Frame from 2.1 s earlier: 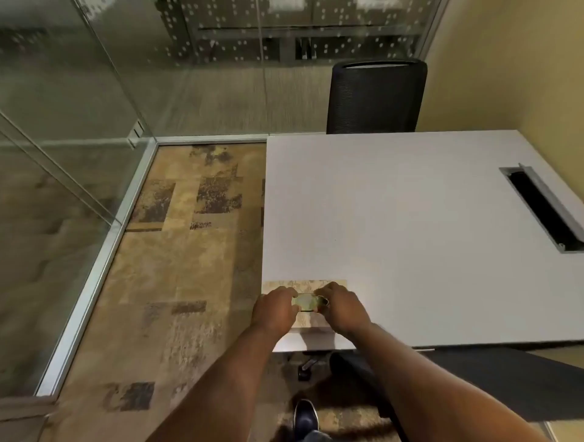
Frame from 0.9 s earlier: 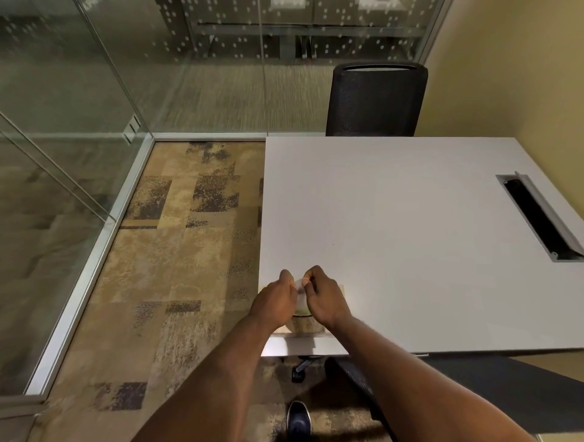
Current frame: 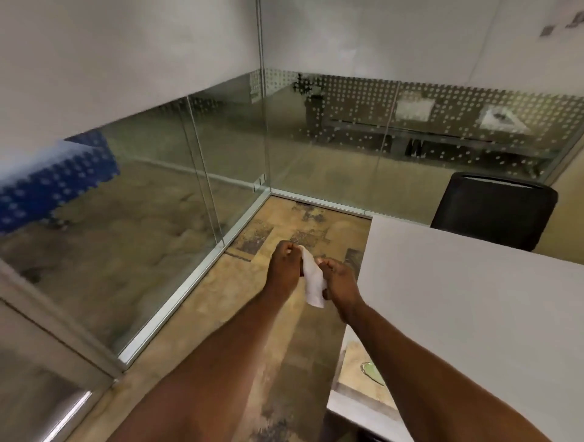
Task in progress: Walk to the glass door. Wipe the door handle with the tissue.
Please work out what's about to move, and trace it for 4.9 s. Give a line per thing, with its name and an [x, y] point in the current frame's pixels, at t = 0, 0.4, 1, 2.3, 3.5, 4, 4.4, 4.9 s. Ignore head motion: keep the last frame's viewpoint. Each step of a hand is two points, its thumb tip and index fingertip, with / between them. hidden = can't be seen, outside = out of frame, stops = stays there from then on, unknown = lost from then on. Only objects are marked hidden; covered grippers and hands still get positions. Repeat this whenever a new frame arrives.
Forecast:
white tissue: [313, 278] [199, 254] [24, 286] outside outside outside outside outside
left hand: [294, 252]/[299, 255] [176, 238]/[184, 241] outside outside outside outside outside outside
right hand: [320, 265]/[314, 277] [208, 242]/[203, 259] [14, 249]/[18, 271] outside outside outside outside outside

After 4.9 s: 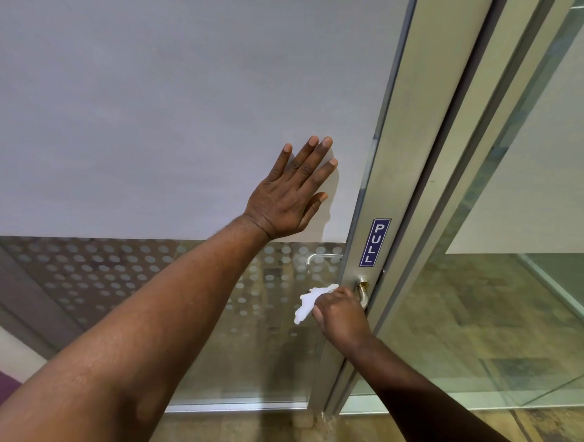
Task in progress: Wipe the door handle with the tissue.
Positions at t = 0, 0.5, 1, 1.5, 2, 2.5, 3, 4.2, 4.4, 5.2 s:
white tissue: [311, 301] [321, 279] [347, 290] [355, 305] [357, 305] [369, 302] [365, 301] [319, 292] [315, 290] [356, 288]
left hand: [321, 187]/[328, 149] [320, 184]/[327, 147] [340, 281]/[344, 274] [342, 287]/[349, 274] [355, 293]/[361, 283] [345, 275]/[345, 253] [332, 194]/[342, 167] [330, 188]/[341, 153] stops
right hand: [312, 310]/[304, 314] [326, 282]/[330, 291] [345, 291]/[347, 296] [356, 297]/[358, 312] [362, 305]/[361, 295] [368, 294]/[373, 300] [361, 306]/[357, 296] [328, 321]/[317, 303] [324, 317]/[314, 302] [374, 316]/[355, 287]

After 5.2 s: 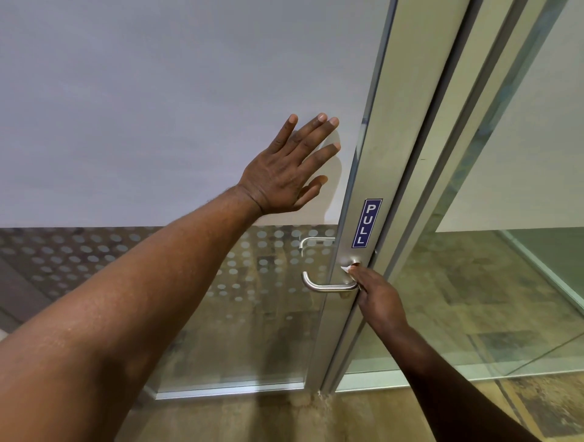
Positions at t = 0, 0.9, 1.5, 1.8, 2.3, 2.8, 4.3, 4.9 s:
white tissue: [349, 269] [346, 274] [346, 273] [351, 271] [359, 274] [362, 277] [352, 269] [359, 279]
right hand: [367, 296]/[348, 268] [352, 276]/[346, 272] [354, 272]/[347, 271] [357, 269]/[355, 267] [357, 274]/[357, 269] [358, 279]/[358, 275] [354, 266]/[357, 264] [360, 274]/[360, 274]

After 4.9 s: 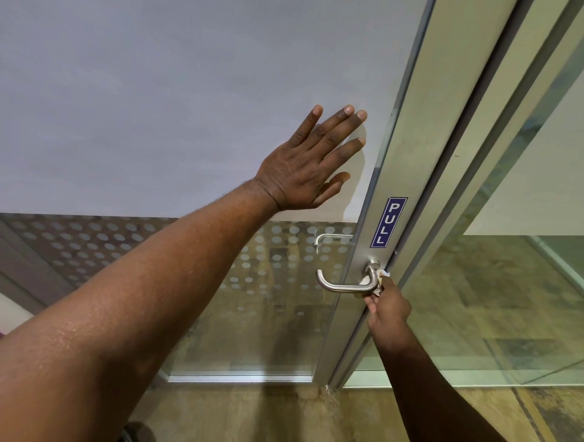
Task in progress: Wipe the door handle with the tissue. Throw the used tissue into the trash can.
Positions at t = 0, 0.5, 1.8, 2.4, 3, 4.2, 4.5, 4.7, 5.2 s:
white tissue: [377, 280] [359, 281] [363, 303] [389, 291] [372, 284] [383, 292] [358, 285] [347, 288] [294, 315]
left hand: [342, 163]/[353, 124] [342, 164]/[354, 125] [361, 310]/[364, 287] [349, 298]/[343, 277] [320, 301]/[317, 283] [311, 307]/[309, 287] [304, 309]/[301, 289] [303, 310]/[300, 290] [290, 331]/[279, 304]
right hand: [378, 275]/[378, 275] [357, 287]/[358, 281] [371, 299]/[372, 292] [389, 283]/[394, 282] [378, 297]/[364, 284] [384, 294]/[381, 284] [367, 291]/[370, 281] [353, 299]/[356, 289] [299, 316]/[293, 304]

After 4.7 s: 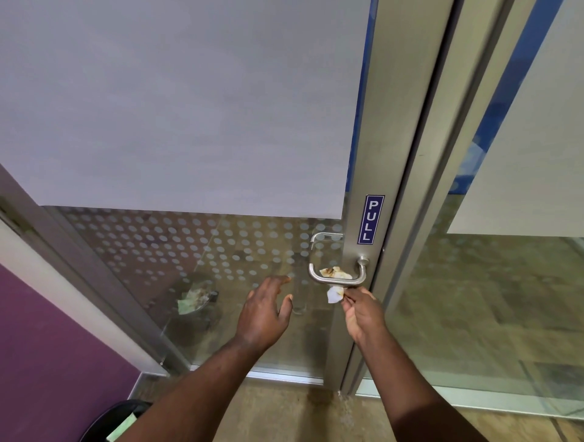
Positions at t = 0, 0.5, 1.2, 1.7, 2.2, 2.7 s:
white tissue: [336, 282] [280, 300] [120, 338] outside [10, 441] hidden
left hand: [289, 297]/[288, 279] [272, 312]/[265, 289] [117, 344]/[105, 347] outside outside outside
right hand: [341, 293]/[344, 283] [284, 301]/[280, 291] [127, 337]/[118, 343] outside [15, 432]/[12, 432] [38, 429]/[34, 414]

